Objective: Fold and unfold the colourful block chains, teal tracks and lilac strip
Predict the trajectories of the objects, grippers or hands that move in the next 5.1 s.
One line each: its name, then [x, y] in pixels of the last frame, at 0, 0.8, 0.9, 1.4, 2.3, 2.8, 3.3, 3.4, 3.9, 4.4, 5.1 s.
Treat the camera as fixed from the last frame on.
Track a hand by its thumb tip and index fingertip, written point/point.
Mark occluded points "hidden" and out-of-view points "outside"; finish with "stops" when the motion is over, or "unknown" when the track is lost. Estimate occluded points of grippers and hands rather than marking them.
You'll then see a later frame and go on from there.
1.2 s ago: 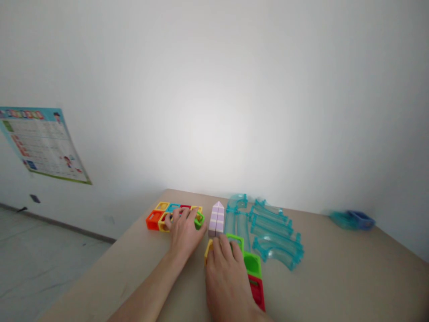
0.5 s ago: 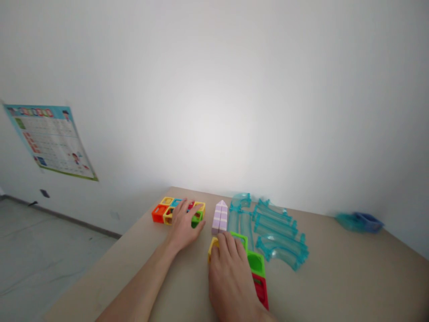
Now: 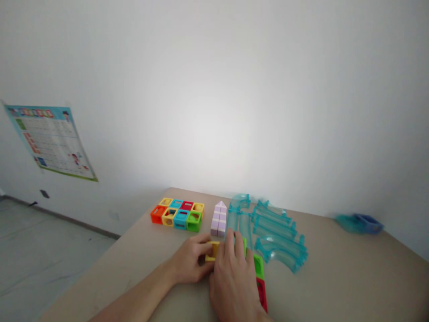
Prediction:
yellow cube block: [212, 251] [190, 234] stops
orange cube block: hidden hidden outside outside [176, 233] stops
blue cube block: hidden hidden hidden hidden hidden outside outside outside outside [197, 294] [166, 228]
green cube block: [243, 242] [243, 242] [243, 242] [243, 242] [243, 242] [241, 244] [239, 245] [239, 245] [232, 245] stops
left hand: [217, 263]/[210, 265] [186, 237]/[191, 225] [188, 244]/[192, 240] outside [167, 240]/[173, 232] outside/[235, 314] outside outside outside [202, 288]/[186, 298] [157, 237]/[160, 224]
right hand: [219, 266]/[219, 240] [219, 265]/[219, 250] [219, 265]/[219, 250] [221, 265]/[219, 249] [221, 265]/[219, 249] [224, 243]/[222, 241] [229, 253]/[224, 241] [230, 252]/[224, 240] [235, 261]/[221, 237] [238, 262]/[224, 235] [239, 265]/[224, 235]

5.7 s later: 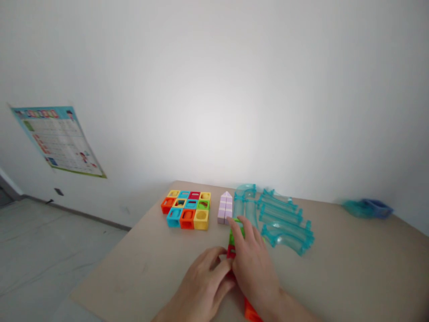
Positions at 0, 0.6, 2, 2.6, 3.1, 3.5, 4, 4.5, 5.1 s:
red cube block: [231, 253] [189, 248] [164, 208] stops
green cube block: [236, 231] [232, 231] [224, 232] [185, 226] [154, 221] stops
green cube block: hidden [224, 250] [224, 250] [224, 250] [224, 250] [210, 249] [183, 238] [169, 225] [167, 222]
green cube block: hidden hidden hidden hidden hidden [223, 244] [218, 244] [218, 244] [189, 236]
left hand: [229, 280]/[237, 267] [182, 249]/[181, 250] [220, 239]/[227, 230] unknown
right hand: [247, 246]/[229, 219] [243, 255]/[221, 221] [232, 246]/[232, 215] [227, 249]/[223, 223] [234, 250]/[224, 221] [228, 253]/[221, 230] [220, 255]/[214, 255] [219, 255]/[214, 252] [215, 259]/[212, 235]

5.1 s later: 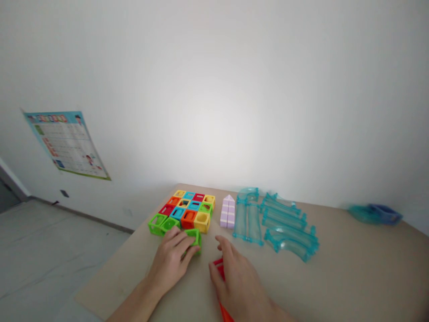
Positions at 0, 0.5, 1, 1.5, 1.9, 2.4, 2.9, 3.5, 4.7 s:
green cube block: [192, 240] [188, 231] [186, 229] [186, 229] [186, 229] [186, 229] [183, 226] stops
red cube block: [219, 267] [218, 270] [215, 268] [207, 252] [205, 244] [199, 235] [196, 230] stops
orange cube block: [226, 312] [229, 303] [224, 301] [220, 270] [208, 271] [211, 272] [210, 272] [204, 262] [151, 229]
left hand: [196, 247]/[198, 245] [190, 249]/[198, 239] [201, 260]/[209, 265] [198, 253]/[200, 255] [199, 248]/[199, 249] [192, 238]/[192, 228] [188, 232]/[183, 214] [199, 272]/[209, 256] [155, 224]/[152, 217]
right hand: [217, 264]/[214, 239] [227, 266]/[220, 243] [221, 260]/[217, 243] [218, 263]/[220, 236] [209, 270]/[212, 240] [216, 272]/[212, 242] [216, 272]/[210, 248] [213, 262]/[206, 254] [214, 275]/[204, 258]

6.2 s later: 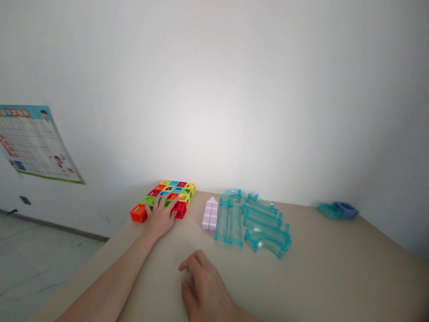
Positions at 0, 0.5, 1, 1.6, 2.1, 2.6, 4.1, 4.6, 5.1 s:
lilac folding snake puzzle: [210, 214] [208, 210] [198, 203] [198, 201] [206, 212] [210, 256] [217, 264] stops
straight teal track: [222, 223] [222, 223] [222, 223] [222, 223] [222, 223] [222, 223] [204, 208] [198, 204] [194, 202]
straight teal track: [235, 224] [235, 224] [235, 224] [235, 224] [235, 224] [235, 224] [215, 213] [213, 210] [203, 204]
straight teal track: [262, 222] [262, 222] [262, 222] [262, 222] [262, 222] [262, 222] [249, 216] [229, 194] [208, 204]
curved teal track: [268, 239] [268, 239] [268, 239] [281, 242] [243, 229] stops
left hand: [173, 209]/[177, 198] [206, 222]/[211, 214] [194, 214]/[201, 205] [205, 220]/[203, 211] [198, 219]/[203, 208] [208, 243]/[219, 232] [212, 225]/[214, 214] [210, 223]/[211, 210] [208, 223]/[206, 206]
right hand: [191, 287]/[180, 270] [190, 289]/[178, 274] [189, 290]/[177, 275] [237, 225]/[244, 213] [228, 226]/[230, 210] [216, 285]/[214, 256] [254, 229]/[253, 210] [234, 204]/[236, 194] [213, 194]/[216, 191]

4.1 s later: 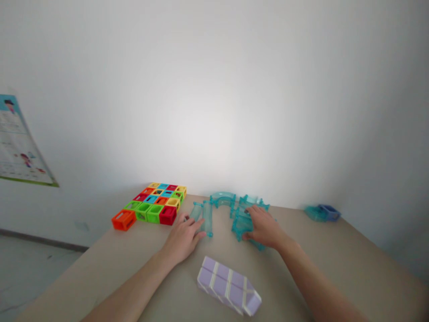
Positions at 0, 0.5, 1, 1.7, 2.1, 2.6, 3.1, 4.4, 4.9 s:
straight teal track: [196, 213] [188, 209] [182, 205] [186, 206] stops
straight teal track: [207, 218] [205, 215] [194, 209] [198, 210] [198, 210] hidden hidden hidden hidden
straight teal track: [243, 222] [222, 199] [198, 209] [208, 217] stops
straight teal track: [256, 216] [256, 216] [256, 216] [245, 203] [219, 197] [198, 209] [198, 209] hidden hidden
curved teal track: [223, 198] [223, 198] [223, 198] [223, 198] [221, 197] [220, 197] [223, 193] [208, 197] [208, 197]
curved teal track: [255, 202] [255, 202] [255, 202] [255, 202] [255, 202] [255, 202] [255, 202] [246, 212] [209, 199]
left hand: [204, 231]/[206, 220] [201, 229]/[202, 215] [199, 229]/[197, 211] [195, 227]/[198, 218] [198, 229]/[198, 214] [199, 228]/[196, 206] [197, 218]/[194, 220] [189, 216]/[187, 201] [196, 219]/[195, 199]
right hand: [246, 234]/[245, 214] [227, 208]/[229, 198] [205, 198]/[208, 194] [246, 204]/[249, 202] [224, 197]/[226, 192] [220, 202]/[220, 194] [228, 196]/[228, 194] [246, 212]/[248, 211] [212, 201]/[216, 216]

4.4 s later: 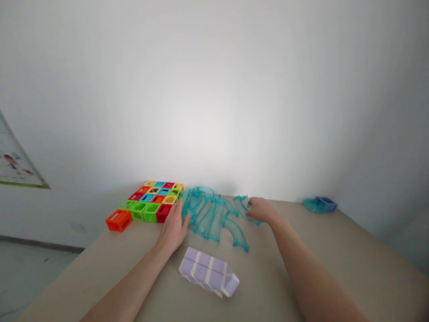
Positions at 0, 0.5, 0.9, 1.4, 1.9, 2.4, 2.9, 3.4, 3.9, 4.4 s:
lilac folding snake puzzle: [208, 272] [208, 272] [208, 272] [208, 272] [211, 265] [209, 246] [212, 244] [215, 244] [212, 244] [209, 239]
curved teal track: [245, 207] [208, 196] [224, 187] [228, 199] [235, 202] stops
left hand: [188, 213]/[186, 198] [195, 216]/[193, 195] [184, 210]/[189, 197] [196, 218]/[197, 205] [206, 237]/[214, 221] [210, 235]/[217, 225] [212, 231]/[218, 236] [212, 231]/[211, 233] [211, 233]/[211, 221] [205, 225]/[214, 227]
right hand: [245, 207]/[248, 205] [211, 197]/[215, 212] [219, 191]/[219, 200] [224, 204]/[226, 199] [229, 285]/[222, 255] [216, 269]/[219, 241] [212, 249]/[213, 233] [224, 243]/[212, 244] [217, 254]/[212, 240] [214, 252]/[221, 235]

